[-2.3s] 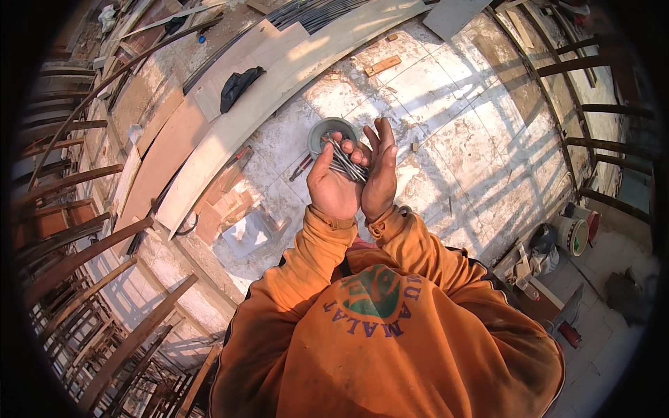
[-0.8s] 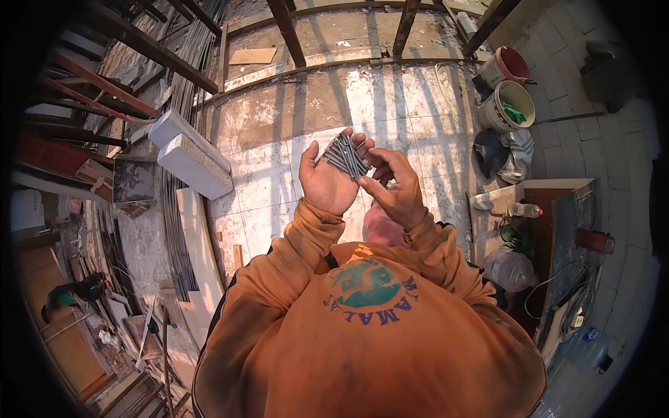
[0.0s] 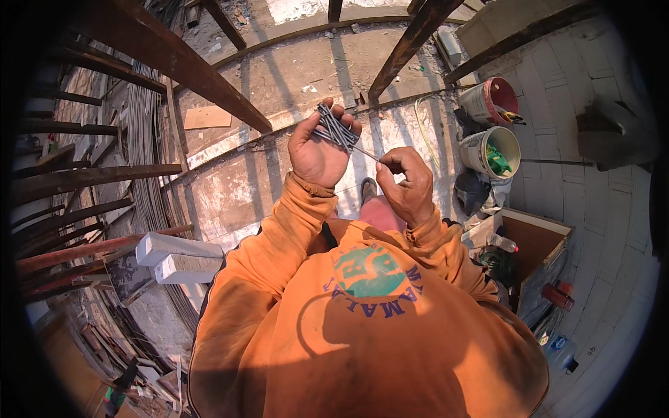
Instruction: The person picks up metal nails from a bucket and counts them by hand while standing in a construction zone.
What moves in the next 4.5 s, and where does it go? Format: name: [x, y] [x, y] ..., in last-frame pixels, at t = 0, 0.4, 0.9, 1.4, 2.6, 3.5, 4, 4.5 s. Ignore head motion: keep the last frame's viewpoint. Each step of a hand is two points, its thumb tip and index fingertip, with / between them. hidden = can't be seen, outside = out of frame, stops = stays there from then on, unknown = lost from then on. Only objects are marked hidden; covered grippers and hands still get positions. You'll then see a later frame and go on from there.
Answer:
bunch of metal nails: [334, 129] [276, 143] [266, 335] [377, 404] [350, 396] [390, 400] outside outside
single long metal nail: [368, 155] [322, 133] [284, 290] outside hidden hidden hidden hidden
left hand: [311, 115]/[330, 103] [264, 135]/[258, 125] [259, 340]/[251, 339] [375, 407]/[372, 408] [348, 398]/[341, 398] [389, 403]/[382, 405] outside outside
right hand: [381, 166]/[386, 162] [342, 121]/[339, 112] [286, 283]/[277, 277] outside [324, 393]/[326, 383] [341, 266]/[348, 256] [341, 351]/[340, 344] [342, 394]/[340, 389]

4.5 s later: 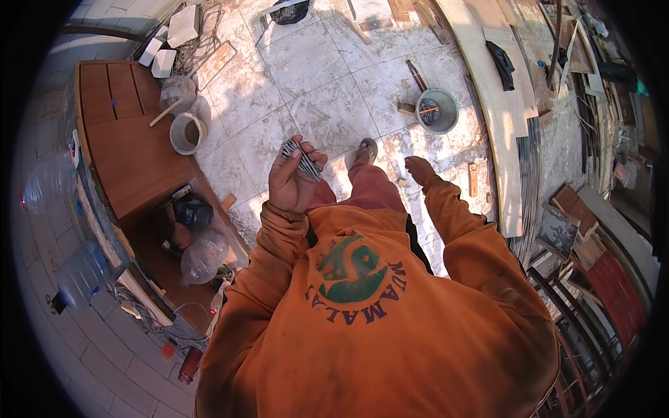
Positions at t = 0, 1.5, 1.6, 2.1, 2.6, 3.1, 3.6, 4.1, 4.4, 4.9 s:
bunch of metal nails: [301, 160] [296, 32] [296, 19] [311, 35] [405, 241] [454, 353] [424, 386] [427, 409] [423, 417] outside
single long metal nail: hidden [320, 17] [313, 5] hidden hidden hidden hidden hidden hidden hidden
left hand: [298, 151]/[300, 137] [289, 31]/[298, 29] [288, 17]/[297, 14] [305, 22]/[323, 24] [413, 236]/[423, 237] [456, 354]/[456, 356] [426, 386]/[422, 387] [433, 409]/[427, 411] [429, 416]/outside outside
right hand: [404, 161]/[404, 163] [321, 19]/[319, 23] [314, 7]/[314, 10] [326, 20]/[336, 11] [437, 284]/[448, 251] [448, 369]/[454, 357] [430, 395]/[434, 384] [413, 411]/[415, 408] outside outside

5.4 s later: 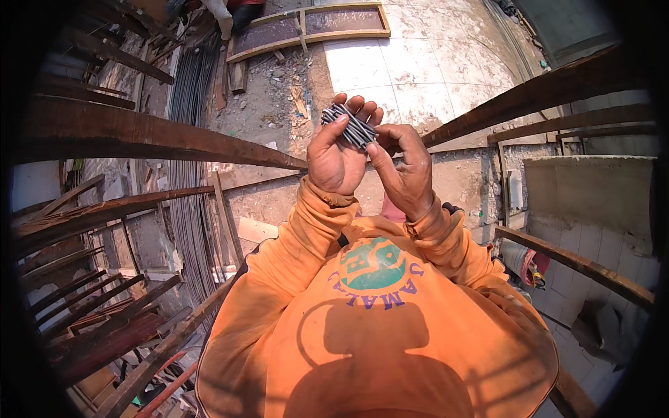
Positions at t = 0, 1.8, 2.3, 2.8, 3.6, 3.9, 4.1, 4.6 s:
bunch of metal nails: [350, 125] outside outside [549, 10] [600, 66] [609, 87] [614, 93] [622, 120]
left hand: [342, 120]/[343, 98] outside outside [553, 12]/[553, 14] [601, 67]/[601, 69] [611, 90]/[611, 92] [615, 96]/[615, 98] [623, 122]/[623, 124]
right hand: [372, 149]/[378, 134] outside outside [548, 13]/[548, 17] [592, 62]/[592, 64] [604, 87]/[601, 87] [610, 95]/[608, 96] [625, 120]/[626, 123]

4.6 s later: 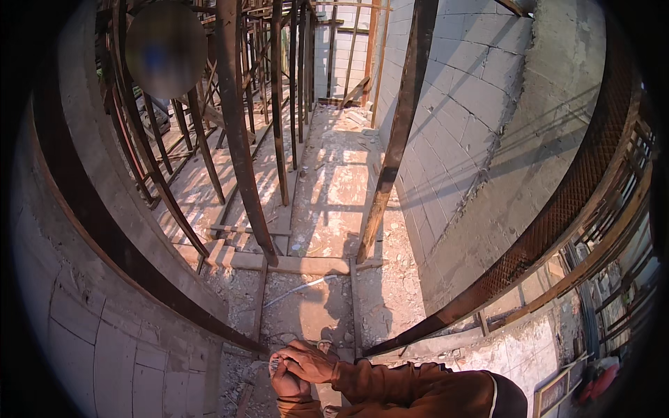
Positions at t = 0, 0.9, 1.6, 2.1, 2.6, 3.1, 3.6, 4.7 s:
bunch of metal nails: [276, 365] [281, 265] [304, 198] [311, 168] [309, 133] [324, 122] [343, 107] [350, 134]
left hand: [280, 359]/[280, 353] [278, 259]/[283, 255] [304, 195]/[304, 193] [312, 166]/[314, 165] [311, 132]/[313, 132] [325, 120]/[327, 121] [344, 106]/[348, 108] [350, 133]/[351, 137]
right hand: [287, 364]/[277, 355] [282, 269]/[283, 251] unknown

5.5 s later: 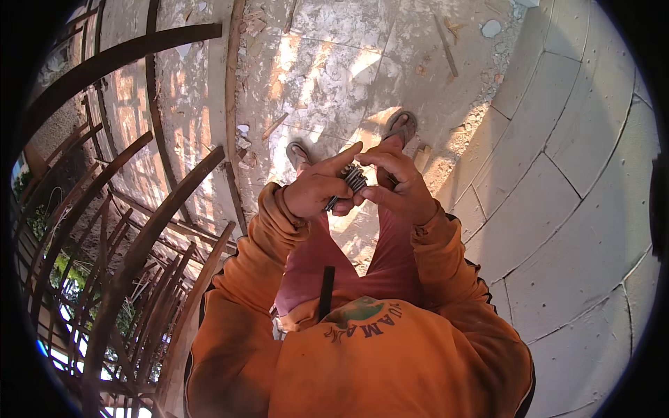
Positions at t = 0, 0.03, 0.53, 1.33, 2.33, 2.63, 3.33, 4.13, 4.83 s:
bunch of metal nails: [350, 181] [344, 196] [264, 365] [231, 385] [232, 398] [224, 397] [213, 392] [216, 390] [218, 376]
left hand: [343, 194]/[363, 145] [338, 210]/[363, 165] [267, 372]/[282, 370] [238, 393]/[224, 362] [239, 401]/[201, 376] [234, 403]/[207, 374] [220, 399]/[194, 379] [215, 390]/[202, 382] [214, 377]/[204, 370]
right hand: [373, 184]/[368, 154] [364, 203]/[357, 172] [273, 368]/[266, 362] [237, 403]/[237, 392] [236, 405]/[226, 393] [226, 406]/[216, 397] [217, 412]/[211, 403] [208, 398]/[206, 393] [216, 395]/[207, 388]

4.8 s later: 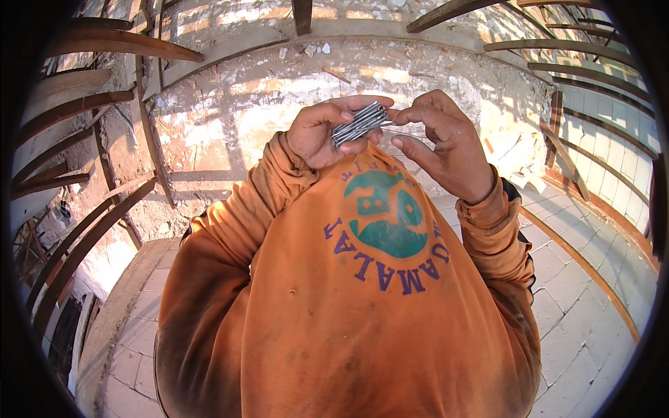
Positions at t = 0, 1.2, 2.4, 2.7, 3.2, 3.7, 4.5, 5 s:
bunch of metal nails: [361, 123] [328, 131] [329, 109] [329, 105] [336, 101] [350, 122] [338, 170] [345, 169]
left hand: [348, 115]/[391, 105] [318, 136]/[365, 112] [319, 123]/[317, 65] [320, 102]/[322, 65] [330, 98]/[331, 44] [344, 122]/[348, 34] [333, 169]/[363, 91] [339, 182]/[355, 91]
right hand: [403, 142]/[401, 120] [358, 130]/[349, 109] [339, 127]/[344, 133] [337, 124]/[342, 127] [344, 138]/[342, 141] [367, 141]/[375, 128] [357, 161]/[347, 146] [385, 153]/[391, 137]

